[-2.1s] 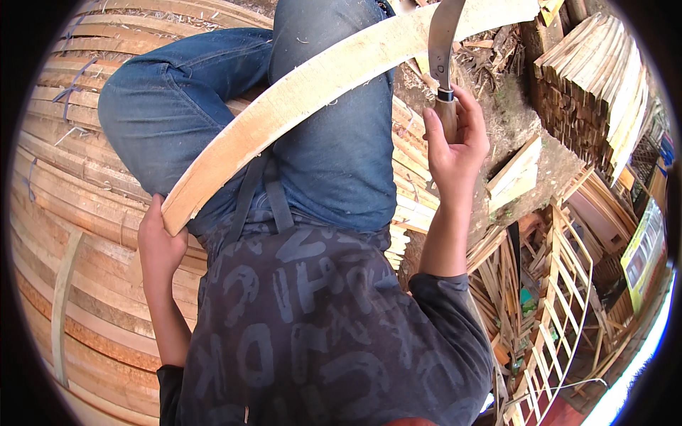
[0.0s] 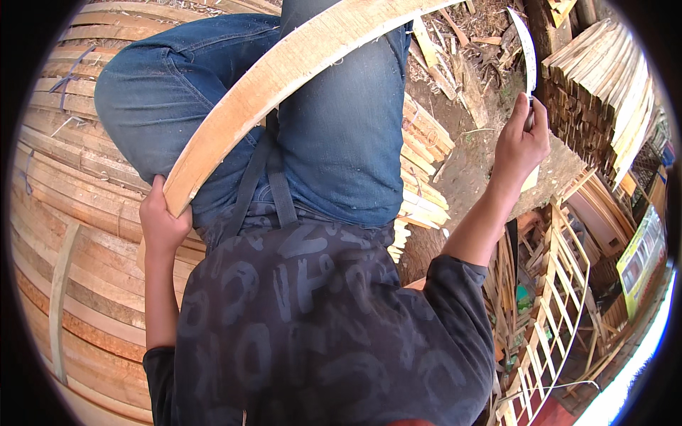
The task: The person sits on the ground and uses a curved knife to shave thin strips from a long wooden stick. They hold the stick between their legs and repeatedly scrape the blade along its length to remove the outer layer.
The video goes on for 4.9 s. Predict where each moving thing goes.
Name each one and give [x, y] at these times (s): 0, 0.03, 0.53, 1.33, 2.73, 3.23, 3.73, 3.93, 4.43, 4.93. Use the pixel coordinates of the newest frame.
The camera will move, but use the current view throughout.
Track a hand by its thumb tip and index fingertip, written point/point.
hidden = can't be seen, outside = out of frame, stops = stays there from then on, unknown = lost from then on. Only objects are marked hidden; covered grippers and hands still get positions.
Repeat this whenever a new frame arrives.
curved knife with wooden handle: [531, 77] [525, 76] [465, 44] [439, 45] [427, 77] [390, 64] [550, 92] [438, 65] [458, 41] [507, 28]
right hand: [523, 95]/[524, 99] [508, 93]/[512, 95] [466, 72]/[477, 73] [443, 77]/[433, 83] [424, 122]/[446, 104] [415, 100]/[432, 88] [527, 110]/[531, 112] [446, 98]/[459, 91] [437, 73]/[457, 79] [487, 61]/[498, 79]

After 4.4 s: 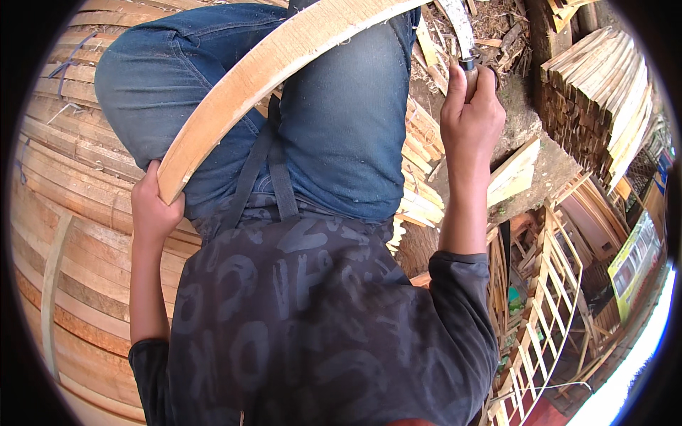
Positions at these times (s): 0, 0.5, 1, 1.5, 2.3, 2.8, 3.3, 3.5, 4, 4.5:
long pale wooden slat: [285, 50] [283, 51] [292, 53] [289, 45] [306, 33] [306, 35] [332, 21] [316, 16] [290, 5] outside
curved knife with wooden handle: [465, 38] [513, 29] [549, 59] [456, 39] [533, 46] [546, 36] [586, 88] [505, 75] outside outside
left hand: [172, 188]/[165, 173] [173, 191]/[166, 176] [170, 191]/[166, 174] [167, 194]/[165, 175] [165, 196]/[163, 178] [166, 195]/[165, 176] [166, 196]/[166, 177] [155, 203]/[160, 181] [162, 207]/[157, 198] [160, 201]/[157, 195]
right hand: [443, 69]/[462, 75] [492, 59]/[501, 78] [528, 71]/[524, 90] [458, 64]/[476, 82] [523, 63]/[525, 84] [531, 53]/[539, 74] [575, 95]/[563, 105] [502, 86]/[488, 101] [473, 27]/[483, 45] [487, 16]/[493, 33]

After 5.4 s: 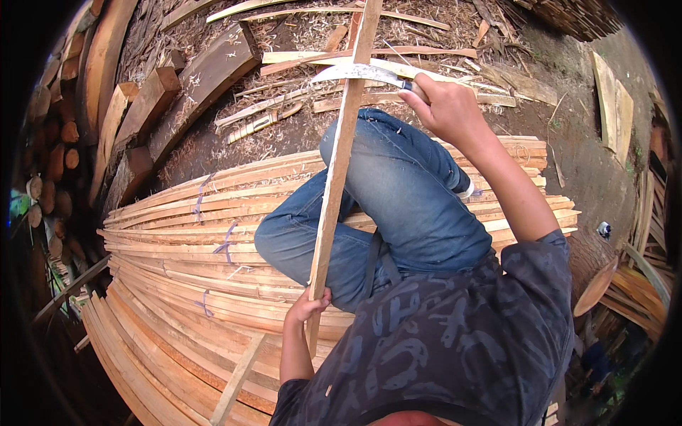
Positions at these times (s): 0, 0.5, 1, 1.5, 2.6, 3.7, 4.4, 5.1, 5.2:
long pale wooden slat: [344, 138] [334, 135] [340, 136] [375, 144] [356, 142] [357, 140] [358, 142] [362, 140] [363, 140]
curved knife with wooden handle: [385, 76] [352, 76] outside [471, 75] [396, 71] [404, 49] [398, 40] [469, 46] [470, 63]
right hand: [406, 87]/[425, 90] [381, 74]/[403, 67] [419, 9]/[441, 15] [471, 87]/[470, 109] [412, 94]/[432, 93] [414, 71]/[434, 75] [410, 65]/[434, 66] [469, 49]/[472, 67] [464, 67]/[463, 86]

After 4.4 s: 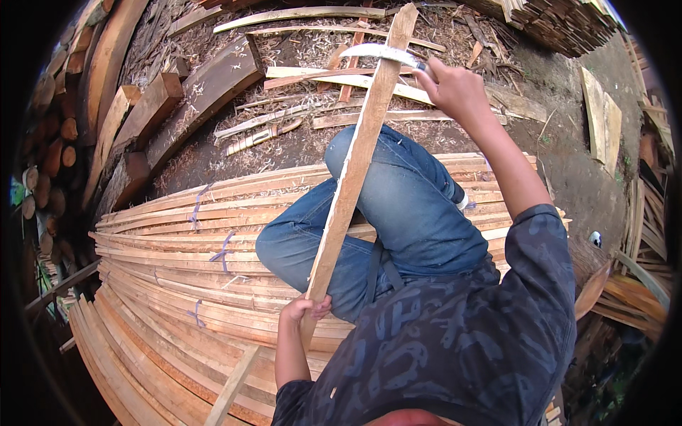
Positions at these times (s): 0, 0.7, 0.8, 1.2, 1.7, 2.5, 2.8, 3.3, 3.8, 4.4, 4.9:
curved knife with wooden handle: [404, 58] [465, 65] [466, 80] [396, 92] [398, 73] [377, 103] [407, 55] [383, 74] [477, 9] [411, 61] [400, 81]
left hand: [321, 306]/[317, 305] [318, 308]/[319, 305] [317, 308]/[317, 306] [320, 306]/[319, 305] [324, 304]/[322, 303] [324, 307]/[321, 306] [323, 306]/[321, 305] [324, 307]/[322, 305] [324, 307]/[322, 305] [330, 307]/[331, 303] [331, 306]/[331, 304]
right hand: [414, 80]/[434, 82] [465, 67]/[467, 85] [461, 84]/[460, 102] [409, 106]/[428, 105] [410, 92]/[430, 95] [397, 106]/[419, 101] [421, 73]/[441, 77] [408, 79]/[427, 77] [473, 23]/[487, 37] [423, 82]/[446, 84] [418, 93]/[442, 92]

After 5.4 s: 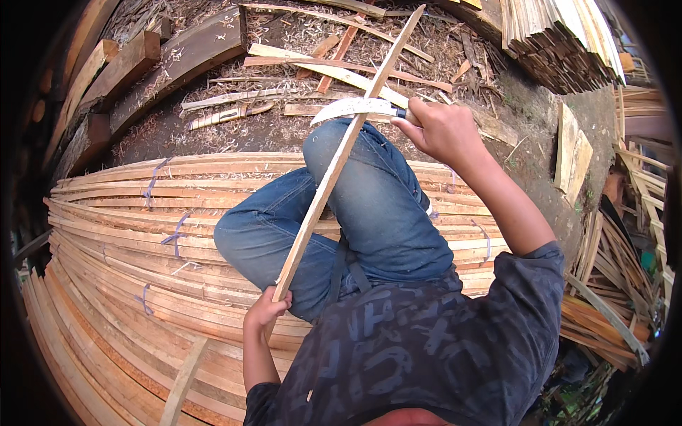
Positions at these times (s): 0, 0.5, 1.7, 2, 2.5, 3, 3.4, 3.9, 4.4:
long pale wooden slat: [345, 147] [355, 152] [442, 188] [439, 181] [439, 178] [431, 185] [432, 180] [434, 188] [427, 179]
curved knife with wooden handle: [378, 106] [383, 118] [525, 155] [537, 129] [570, 141] [506, 170] [525, 132] [536, 151] [505, 145]
left hand: [290, 303]/[288, 301] [293, 304]/[289, 305] [322, 312]/[317, 300] [316, 311]/[317, 297] [321, 312]/[313, 303] [334, 307]/[309, 305] stops
right hand: [407, 104]/[429, 107] [401, 137]/[421, 130] [529, 172]/[536, 179] [541, 134]/[547, 149] [559, 140]/[559, 163] [517, 167]/[524, 186] [540, 131]/[544, 145] [532, 154]/[537, 173] [519, 142]/[521, 156]

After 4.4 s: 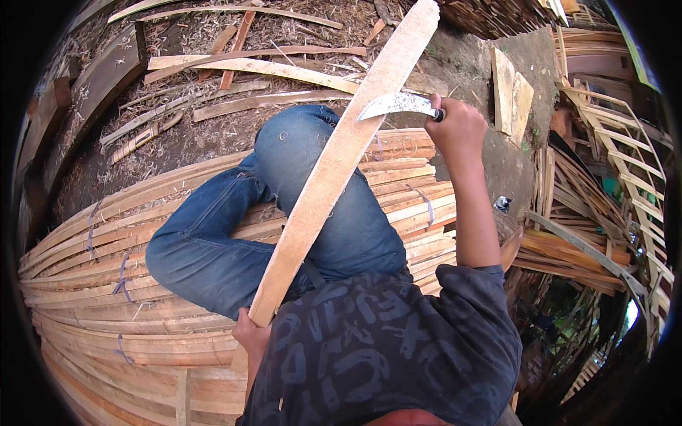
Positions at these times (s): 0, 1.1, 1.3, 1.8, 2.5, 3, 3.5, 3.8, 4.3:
long pale wooden slat: [341, 158] [313, 152] [311, 150] [316, 148] [287, 144] [284, 141] [274, 141] stops
curved knife with wooden handle: [418, 104] [386, 119] [400, 87] [461, 31] [376, 67] [435, 2] [369, 101] [339, 91] [370, 25]
left hand: [278, 309]/[253, 316] [266, 312]/[254, 310] [268, 312]/[253, 310] [268, 316]/[258, 305] [244, 325]/[239, 321] [242, 321]/[240, 316] stops
right hand: [434, 98]/[441, 113] [401, 116]/[406, 127] [418, 92]/[421, 105] [458, 46]/[461, 53] [393, 71]/[396, 87] [439, 28]/[443, 35] [375, 107]/[378, 111] [368, 91]/[375, 104] [405, 37]/[410, 39]

